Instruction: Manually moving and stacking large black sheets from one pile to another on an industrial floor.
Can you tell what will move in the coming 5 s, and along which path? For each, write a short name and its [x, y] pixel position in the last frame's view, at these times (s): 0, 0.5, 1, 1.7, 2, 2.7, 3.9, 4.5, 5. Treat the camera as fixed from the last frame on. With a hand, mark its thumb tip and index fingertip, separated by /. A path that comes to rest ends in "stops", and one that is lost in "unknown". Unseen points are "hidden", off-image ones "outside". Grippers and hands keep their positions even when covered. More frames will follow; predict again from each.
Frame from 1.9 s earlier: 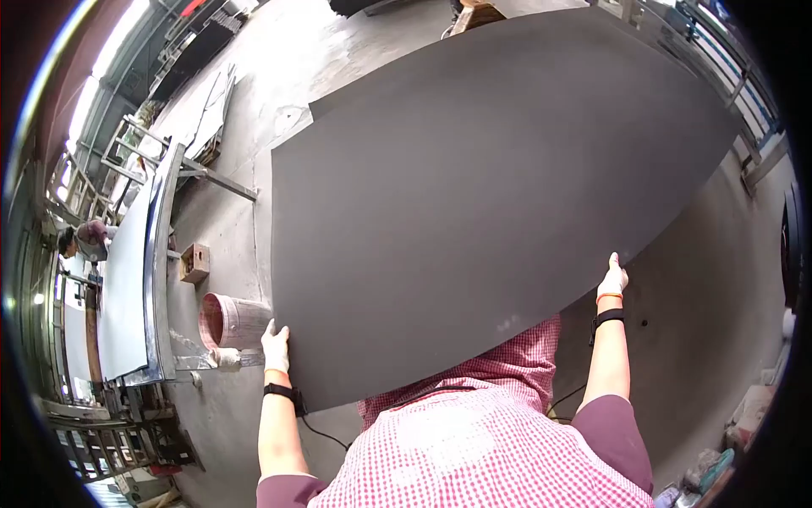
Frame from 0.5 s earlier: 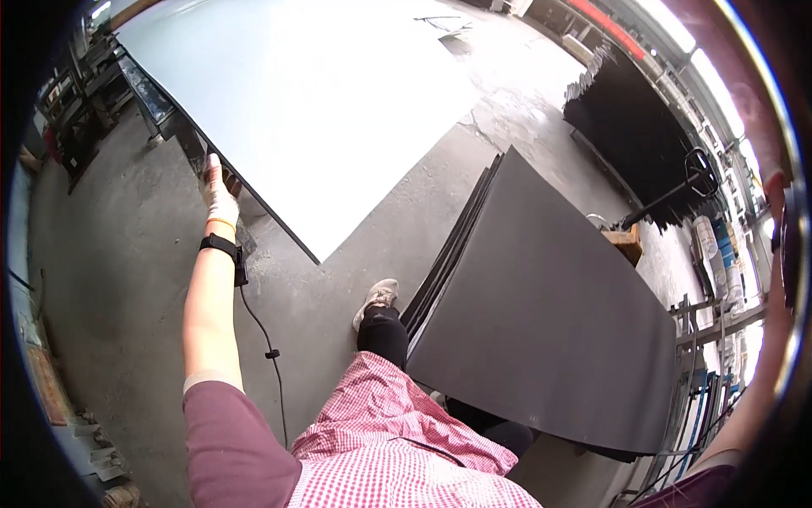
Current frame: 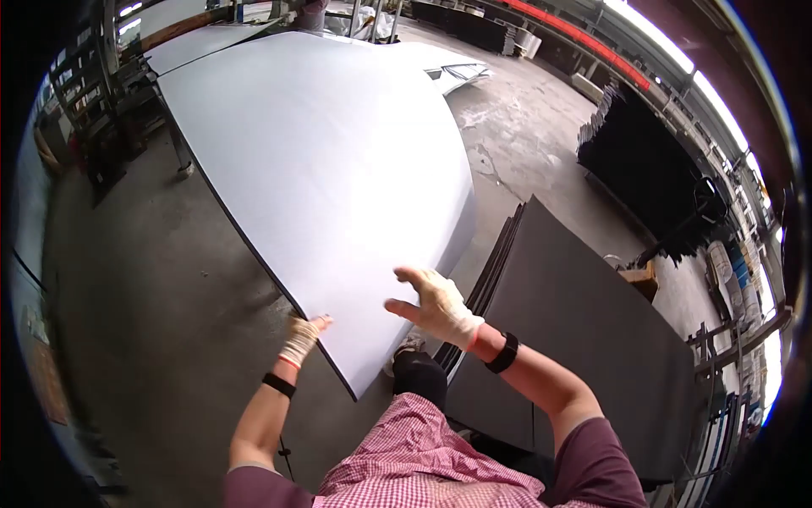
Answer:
large black sheet with white reverse: [332, 159] [522, 330] [623, 363] [619, 426] [617, 392] [598, 353] [587, 344] stops
large black sheet with white reverse: [203, 44] [203, 44] [203, 44] [203, 44] [203, 44] [203, 44] [355, 159] [636, 343] [668, 393]
left hand: [322, 323]/[311, 314] [427, 363]/[429, 314] [765, 177]/[756, 141] [391, 368]/[370, 334] [432, 351]/[426, 324] [436, 344]/[421, 329] [341, 292]/[331, 289] [429, 399]/[456, 371] [748, 306]/[751, 263]
right hand: [387, 308]/[394, 270] [584, 207]/[592, 206] [616, 466]/[626, 464] [544, 498]/[536, 500] [568, 468]/[564, 471] [566, 448]/[559, 452] [551, 402]/[555, 397] [596, 378]/[604, 368] [559, 472]/[570, 470]

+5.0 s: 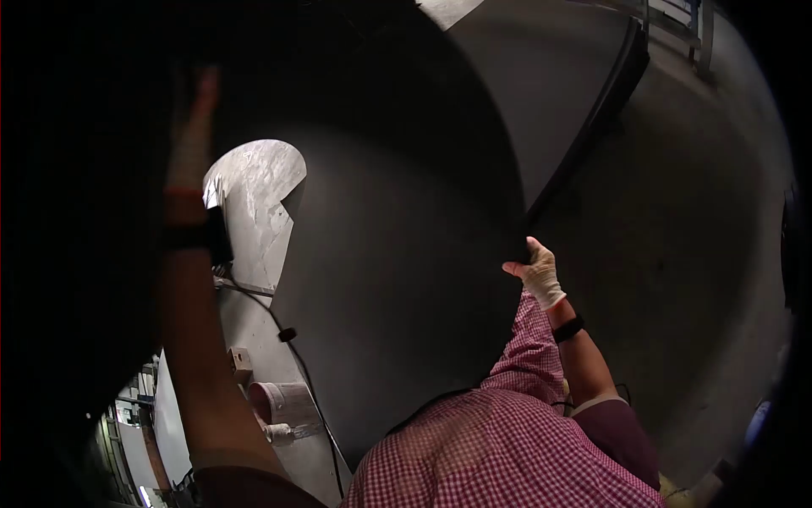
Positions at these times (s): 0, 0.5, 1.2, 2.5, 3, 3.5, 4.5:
large black sheet with white reverse: [368, 152] [469, 204] [413, 178] [387, 181] stops
large black sheet with white reverse: [153, 440] [153, 440] [153, 440] [188, 408] [183, 423] [186, 376] [381, 224]
left hand: [201, 107]/[189, 88] [314, 377]/[278, 369] [365, 341]/[353, 337] [248, 421]/[258, 424] [359, 379]/[352, 374] [254, 436]/[243, 410] [350, 412]/[316, 408]
right hand: [505, 265]/[510, 248] [551, 269]/[557, 259] [531, 223]/[536, 224] [535, 194]/[543, 198] [287, 383]/[267, 370] [255, 271]/[236, 274] [574, 261]/[590, 261]

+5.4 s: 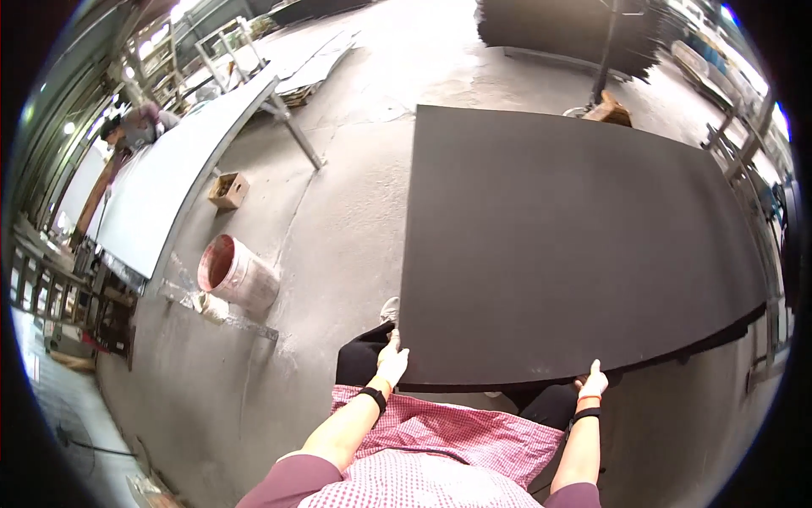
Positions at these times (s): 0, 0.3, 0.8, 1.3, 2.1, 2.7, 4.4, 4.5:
large black sheet with white reverse: [571, 241] [568, 242] [595, 218] [595, 218] [595, 218] hidden hidden hidden
large black sheet with white reverse: [171, 171] [171, 171] [171, 171] [206, 222] [359, 246] [627, 369] [574, 251] [601, 234]
left hand: [410, 350]/[397, 329] [386, 324]/[377, 313] [203, 328]/[222, 321] [232, 301]/[223, 305] [159, 294]/[169, 259] [593, 337]/[660, 249] [395, 319]/[381, 305] [321, 309]/[328, 309]
right hand: [600, 360]/[592, 368] [602, 364]/[595, 374] [608, 413]/[611, 415] [593, 372]/[599, 369] [541, 413]/[554, 411] [568, 446]/[569, 446] [592, 371]/[586, 376] [602, 382]/[596, 388]

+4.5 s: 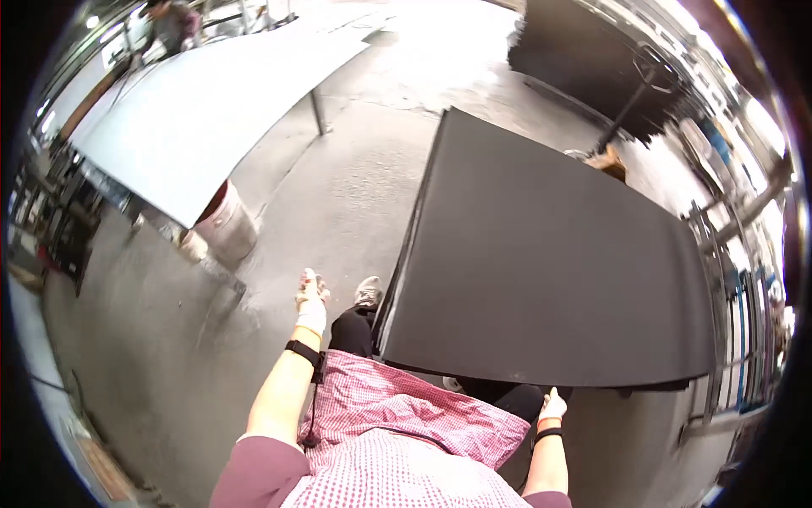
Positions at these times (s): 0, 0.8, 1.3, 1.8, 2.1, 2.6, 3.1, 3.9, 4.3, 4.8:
large black sheet with white reverse: [209, 114] [222, 139] [260, 166] [485, 212] [583, 285] [556, 333] [524, 295] [561, 259] stops
left hand: [311, 271]/[314, 273] [220, 229]/[214, 240] [364, 359]/[354, 324] unknown
right hand: [559, 389]/[553, 394] [554, 365]/[557, 367] [282, 324]/[266, 309] [553, 414]/[572, 414] [533, 425]/[540, 430] [521, 434]/[524, 432] [575, 384]/[570, 389] [555, 348]/[576, 339] [450, 298]/[441, 283] [374, 284]/[373, 271]

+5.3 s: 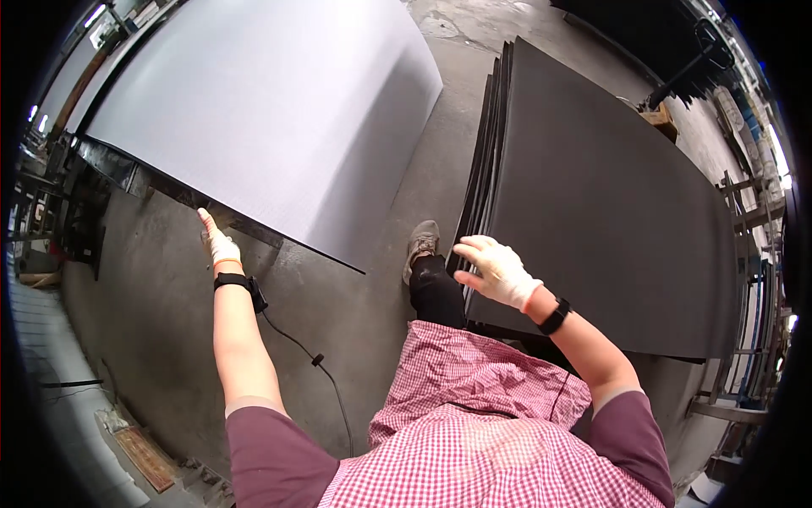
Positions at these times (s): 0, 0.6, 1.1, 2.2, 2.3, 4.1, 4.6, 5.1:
large black sheet with white reverse: [273, 108] [301, 84] [414, 72] [579, 268] [575, 255] [622, 207] stops
large black sheet with white reverse: hidden [110, 66] [110, 66] [110, 66] [110, 66] [239, 91] [397, 49] [665, 235]
left hand: [202, 208]/[207, 226] [372, 226]/[362, 199] [396, 240]/[366, 168] [279, 261]/[241, 218] [286, 249]/[256, 210] [359, 247]/[347, 236] [380, 294]/[366, 238] unknown
right hand: [462, 275]/[461, 250] [446, 260]/[469, 187] [683, 348]/[703, 354] [588, 400]/[577, 398] [596, 393]/[585, 392] [519, 224]/[528, 184] [627, 350]/[649, 332] [677, 404]/[686, 404]

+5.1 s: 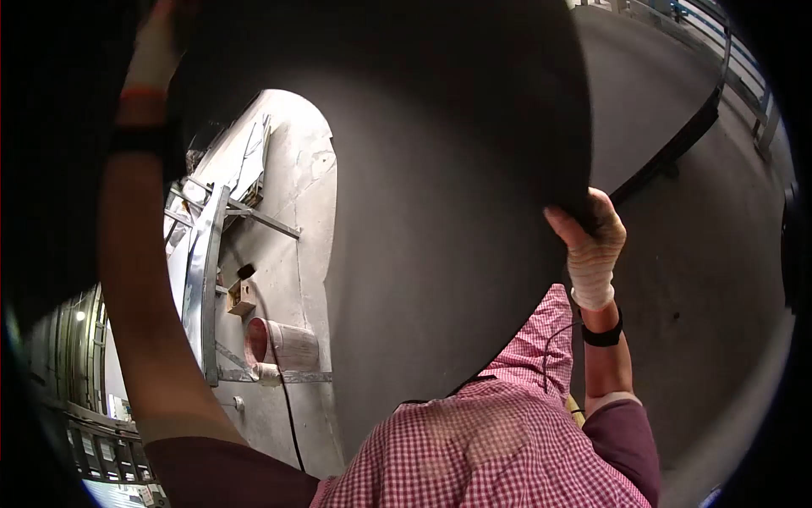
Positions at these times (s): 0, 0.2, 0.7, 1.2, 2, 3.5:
large black sheet with white reverse: [431, 140] [515, 185] [487, 213] [490, 169] [474, 150] [474, 150]
large black sheet with white reverse: [183, 287] [183, 287] [183, 287] [183, 287] [183, 287] [395, 135]
left hand: [138, 17]/[159, 5] [337, 9]/outside [282, 359]/[251, 356] [369, 288]/[357, 278] [271, 379]/[290, 377] [86, 73]/[81, 74]
right hand: [550, 217]/[563, 201] [602, 279]/[606, 278] [609, 287]/[608, 291] [613, 214]/[615, 224] [610, 187]/[618, 197] [574, 211]/[586, 201]

